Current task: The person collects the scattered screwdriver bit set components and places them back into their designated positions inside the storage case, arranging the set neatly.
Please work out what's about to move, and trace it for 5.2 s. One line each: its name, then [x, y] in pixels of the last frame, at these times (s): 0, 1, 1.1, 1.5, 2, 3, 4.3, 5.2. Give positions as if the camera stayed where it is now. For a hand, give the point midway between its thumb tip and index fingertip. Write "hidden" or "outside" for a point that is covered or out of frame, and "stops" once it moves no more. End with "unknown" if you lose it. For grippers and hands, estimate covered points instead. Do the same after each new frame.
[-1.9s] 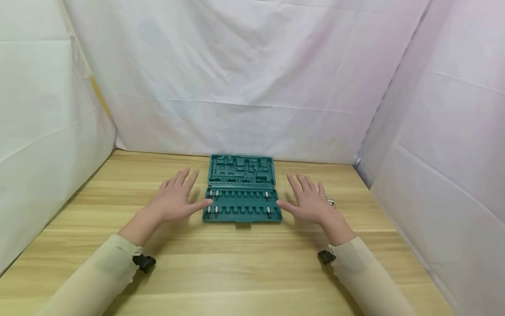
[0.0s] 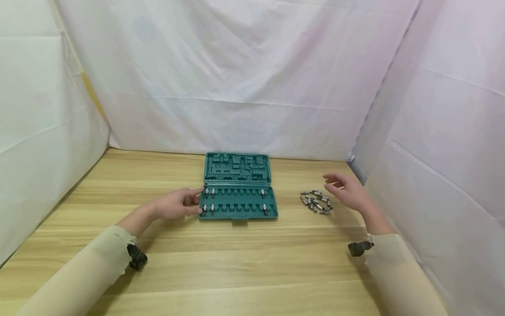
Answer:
silver screwdriver bit socket: [329, 208] [328, 208] [328, 208] [328, 208] [327, 204] [310, 187] [275, 180] [249, 179]
right hand: [326, 182] [330, 210] [330, 209] [330, 209] [330, 205] [309, 183] [275, 178] [248, 178]

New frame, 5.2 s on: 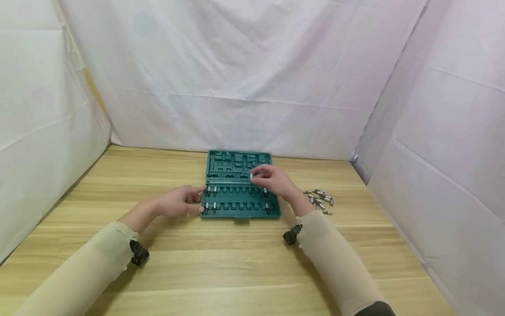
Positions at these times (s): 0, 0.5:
silver screwdriver bit socket: [252, 178] [237, 178]
right hand: [251, 177] [237, 178]

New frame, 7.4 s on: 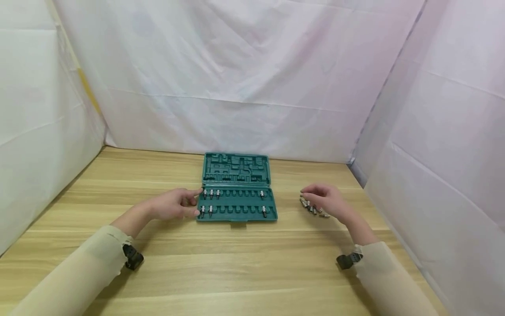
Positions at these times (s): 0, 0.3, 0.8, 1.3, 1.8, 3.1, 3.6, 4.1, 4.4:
silver screwdriver bit socket: [324, 215] [324, 215] [323, 215] [323, 215] [321, 209] [255, 187] [239, 187] [228, 187] [226, 189]
right hand: [304, 194] [319, 201] [326, 215] [329, 219] [323, 212] [255, 185] [238, 185] [226, 186] [224, 188]

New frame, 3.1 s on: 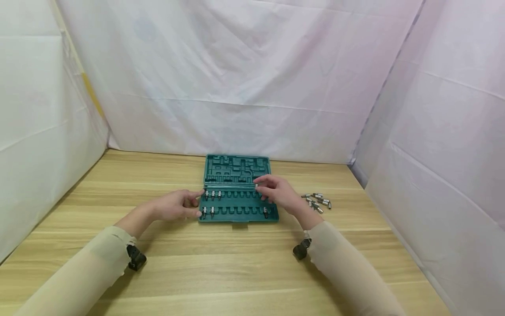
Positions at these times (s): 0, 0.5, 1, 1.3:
silver screwdriver bit socket: [256, 188] [240, 188] [229, 188] [227, 190]
right hand: [256, 186] [239, 186] [227, 187] [226, 189]

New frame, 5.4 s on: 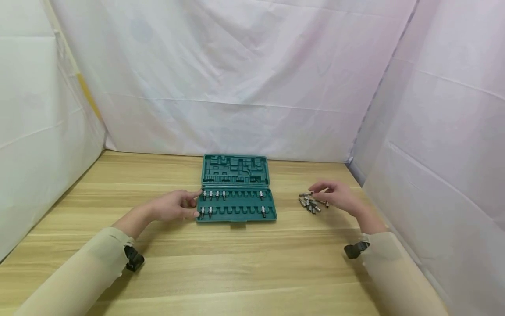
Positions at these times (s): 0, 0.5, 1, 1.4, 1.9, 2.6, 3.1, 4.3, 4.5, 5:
silver screwdriver bit socket: [327, 205] [326, 205] [328, 206] [328, 206] [316, 196] [288, 183] [264, 181] [233, 189] [231, 191] [231, 193]
right hand: [313, 193] [329, 204] [331, 209] [330, 209] [318, 197] [288, 183] [264, 182] [231, 191] stops

